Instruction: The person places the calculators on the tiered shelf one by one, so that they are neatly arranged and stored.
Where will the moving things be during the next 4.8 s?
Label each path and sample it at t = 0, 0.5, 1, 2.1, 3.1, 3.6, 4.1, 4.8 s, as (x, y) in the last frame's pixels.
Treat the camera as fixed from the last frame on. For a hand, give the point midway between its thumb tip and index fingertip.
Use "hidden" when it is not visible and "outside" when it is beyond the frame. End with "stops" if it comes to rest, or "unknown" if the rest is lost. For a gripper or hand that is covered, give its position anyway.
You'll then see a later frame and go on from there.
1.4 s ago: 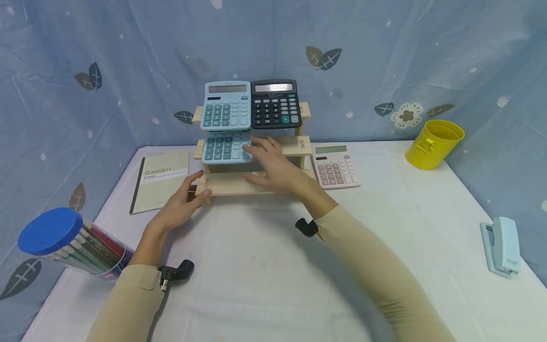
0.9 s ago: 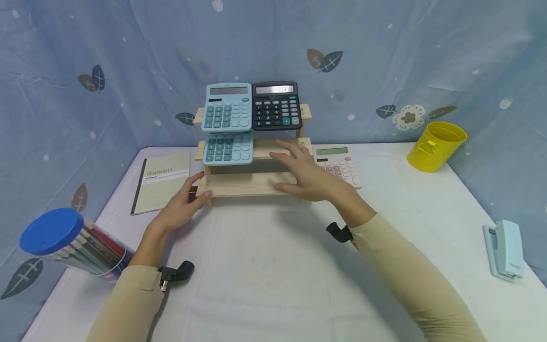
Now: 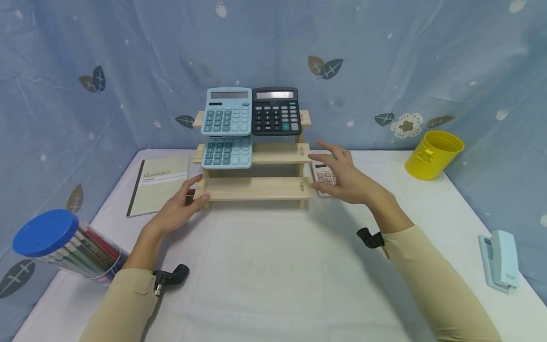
pink calculator: (332, 174) (332, 174) (332, 174) (333, 174) (341, 166) (338, 170) (322, 171) (301, 167)
right hand: (313, 171) (324, 163) (322, 163) (323, 168) (340, 159) (337, 167) (321, 173) (296, 172)

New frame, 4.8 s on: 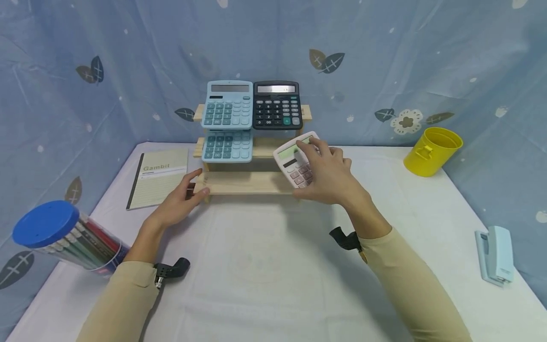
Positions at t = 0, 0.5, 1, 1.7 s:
pink calculator: (303, 162) (290, 157) (280, 153) (278, 150)
right hand: (297, 168) (283, 160) (274, 156) (272, 158)

